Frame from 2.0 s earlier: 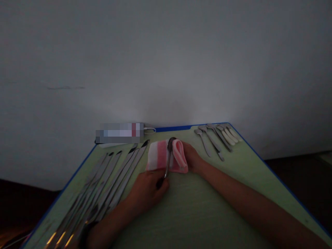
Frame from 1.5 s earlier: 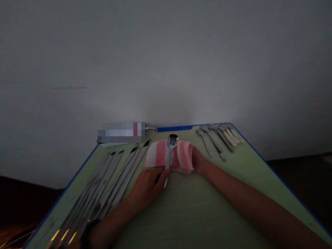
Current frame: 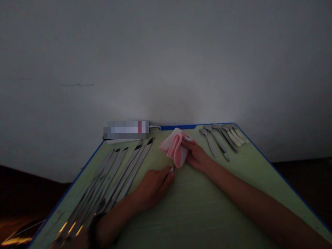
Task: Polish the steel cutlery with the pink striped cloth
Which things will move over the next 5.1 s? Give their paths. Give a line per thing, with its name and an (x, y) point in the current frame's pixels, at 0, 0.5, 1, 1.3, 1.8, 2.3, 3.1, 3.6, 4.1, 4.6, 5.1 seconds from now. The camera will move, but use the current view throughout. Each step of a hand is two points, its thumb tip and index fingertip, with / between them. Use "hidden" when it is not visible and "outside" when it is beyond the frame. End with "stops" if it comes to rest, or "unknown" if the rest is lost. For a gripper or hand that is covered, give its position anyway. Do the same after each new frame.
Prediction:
pink striped cloth: (174, 147) (177, 146) (179, 148) (175, 149) (175, 149) (178, 144) (176, 149) (176, 149) (178, 151) (178, 148) (165, 159)
steel spoon: (172, 169) (175, 166) (173, 163) (190, 137) (169, 164) (170, 161) (168, 165) (168, 165) (169, 166) (169, 164) (177, 144)
left hand: (175, 175)/(171, 183) (174, 172)/(171, 181) (172, 170)/(172, 177) (171, 173)/(172, 176) (169, 169)/(165, 182) (170, 169)/(165, 184) (172, 169)/(166, 184) (172, 170)/(166, 186) (172, 170)/(167, 187) (173, 170)/(167, 186) (168, 170)/(165, 180)
right hand: (181, 142)/(181, 138) (185, 137)/(182, 136) (190, 141)/(185, 152) (187, 143)/(182, 154) (183, 143)/(181, 145) (187, 138)/(184, 144) (181, 145)/(180, 140) (180, 144)/(179, 140) (181, 146)/(180, 142) (184, 139)/(180, 139) (172, 150)/(170, 149)

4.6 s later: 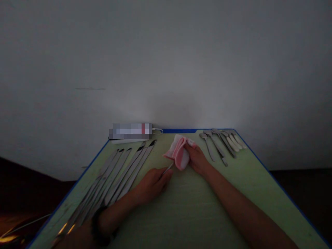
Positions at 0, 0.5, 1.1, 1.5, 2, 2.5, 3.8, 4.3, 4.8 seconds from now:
pink striped cloth: (178, 151) (167, 161) (176, 151) (178, 151) (173, 152) (180, 149) (174, 155) (175, 154) (183, 148)
steel spoon: (170, 166) (178, 147) (169, 168) (170, 164) (186, 142) (172, 164) (167, 168) (169, 171) (177, 165)
left hand: (174, 172)/(167, 187) (169, 171)/(165, 181) (169, 169)/(164, 188) (170, 168)/(164, 186) (170, 166)/(164, 184) (169, 167)/(163, 185) (169, 171)/(162, 189) (170, 173)/(163, 191) (171, 173)/(168, 187)
right hand: (184, 143)/(181, 143) (173, 153)/(171, 152) (181, 144)/(181, 143) (183, 142)/(180, 144) (181, 145)/(177, 147) (190, 142)/(187, 151) (185, 144)/(180, 149) (187, 147)/(178, 152) (193, 140)/(186, 146)

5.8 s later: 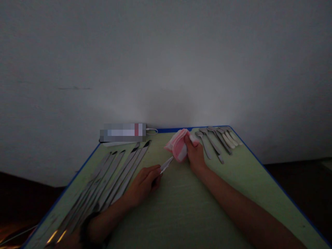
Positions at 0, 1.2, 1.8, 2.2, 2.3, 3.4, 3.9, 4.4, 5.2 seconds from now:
pink striped cloth: (179, 145) hidden (184, 145) (182, 144) (182, 144) (171, 151) (182, 141) (181, 139) (183, 139)
steel spoon: (169, 161) (170, 161) (176, 164) (173, 161) (173, 160) (185, 143) (174, 160) stops
left hand: (161, 168)/(158, 183) (167, 171)/(163, 186) (172, 175)/(168, 188) (168, 169)/(166, 183) (168, 169)/(166, 183) (170, 170)/(169, 179) (169, 171)/(168, 184) (168, 173)/(167, 184) (169, 174)/(167, 188)

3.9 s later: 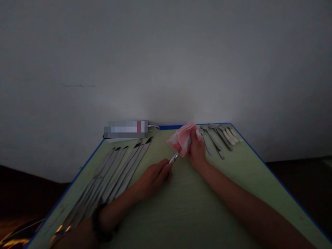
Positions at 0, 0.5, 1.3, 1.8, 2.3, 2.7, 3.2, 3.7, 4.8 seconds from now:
pink striped cloth: (183, 138) (182, 136) (184, 135) (189, 145) (174, 139) (177, 141) (174, 140) (168, 143) (185, 132)
steel spoon: (175, 156) (175, 157) (175, 156) (176, 160) (170, 159) (171, 159) (169, 157) (180, 132) (177, 151)
right hand: (193, 132)/(190, 141) (190, 129)/(188, 136) (187, 132)/(183, 124) (188, 139)/(182, 140) (184, 131)/(183, 144) (185, 133)/(180, 136) (179, 138)/(174, 144) (164, 154)/(165, 152) (189, 129)/(188, 130)

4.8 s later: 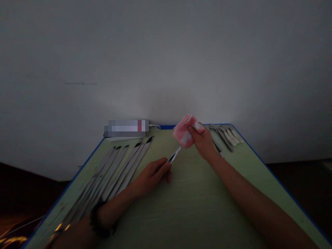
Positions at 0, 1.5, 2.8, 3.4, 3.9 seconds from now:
pink striped cloth: (186, 131) (180, 137) (181, 166) stops
steel spoon: (177, 151) (168, 152) (223, 138) hidden hidden
left hand: (171, 165)/(170, 179) (167, 157)/(166, 167) (171, 162)/(173, 169) (171, 164)/(172, 172) (171, 165)/(173, 170)
right hand: (190, 128)/(189, 130) (185, 132)/(182, 135) (211, 135)/(212, 140) (206, 138)/(207, 140) (207, 140)/(205, 138)

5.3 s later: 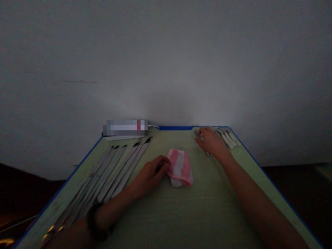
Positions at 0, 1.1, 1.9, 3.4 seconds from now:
pink striped cloth: (180, 167) (169, 162) stops
steel table knife: (133, 167) (142, 161) (138, 161) (131, 168)
left hand: (169, 165)/(171, 166) (136, 171)/(137, 173) (137, 170)/(137, 174) (138, 169)/(137, 159)
right hand: (197, 138)/(199, 135) (172, 152)/(175, 153) stops

